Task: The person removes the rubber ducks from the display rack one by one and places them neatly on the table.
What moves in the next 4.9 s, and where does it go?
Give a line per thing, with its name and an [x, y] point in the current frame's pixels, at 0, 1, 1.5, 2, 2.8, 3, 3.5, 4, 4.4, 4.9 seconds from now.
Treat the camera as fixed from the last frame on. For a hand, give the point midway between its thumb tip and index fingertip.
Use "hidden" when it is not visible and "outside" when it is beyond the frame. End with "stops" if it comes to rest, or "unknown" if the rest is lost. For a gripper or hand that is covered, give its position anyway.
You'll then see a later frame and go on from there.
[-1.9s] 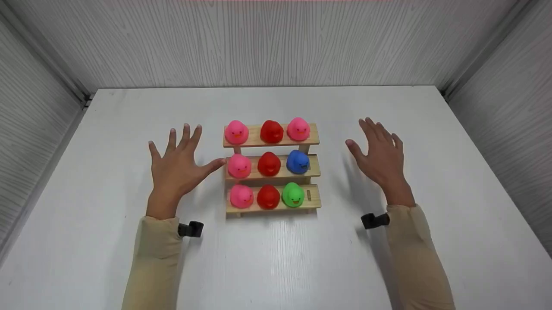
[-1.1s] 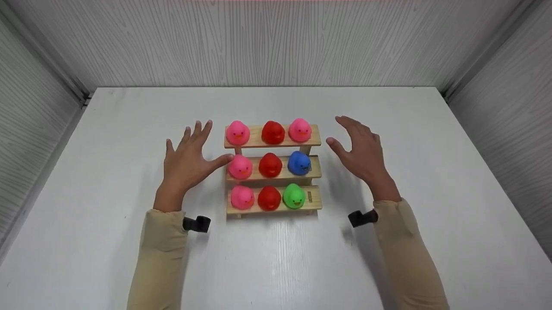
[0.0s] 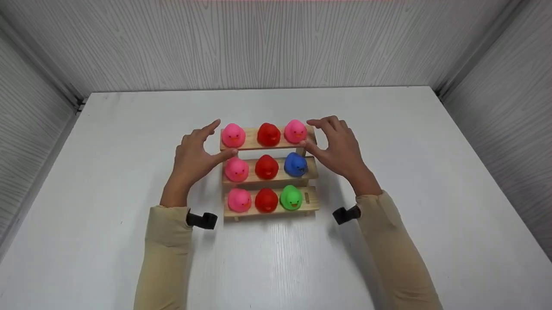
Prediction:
pink rubber duck: [295, 132] [295, 132] [294, 131] [294, 132] [305, 131] [309, 130] [317, 128] [323, 127] [327, 129] [330, 138]
right hand: [300, 129] [294, 129] [294, 128] [293, 129] [306, 126] [308, 126] [316, 124] [322, 123] [326, 125] [329, 134]

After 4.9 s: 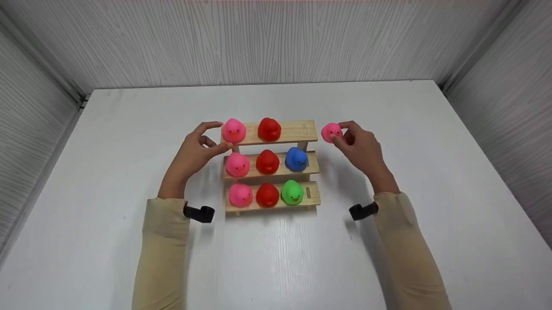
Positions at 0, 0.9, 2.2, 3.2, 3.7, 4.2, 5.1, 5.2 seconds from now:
pink rubber duck: [331, 133] [332, 147] [331, 157] stops
right hand: [330, 128] [331, 144] [331, 155] [335, 144] [338, 131] [335, 123] [308, 115] [303, 115]

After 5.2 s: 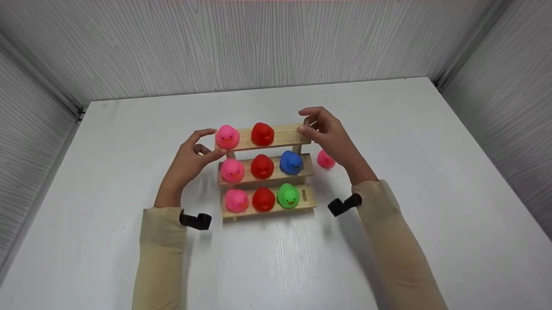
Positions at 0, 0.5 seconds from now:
right hand: [296, 118] [277, 120]

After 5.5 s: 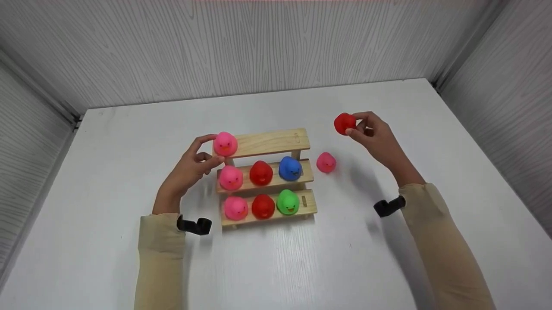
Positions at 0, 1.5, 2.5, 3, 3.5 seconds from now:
red rubber duck: [345, 124] [347, 154] [345, 160] stops
right hand: [344, 121] [348, 152] [347, 158] [347, 157] [346, 149]

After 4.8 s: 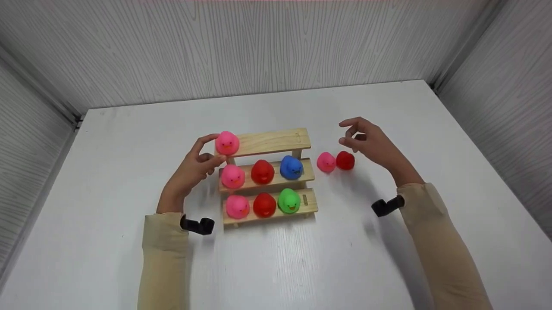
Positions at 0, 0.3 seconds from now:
right hand: [335, 129] [321, 125]

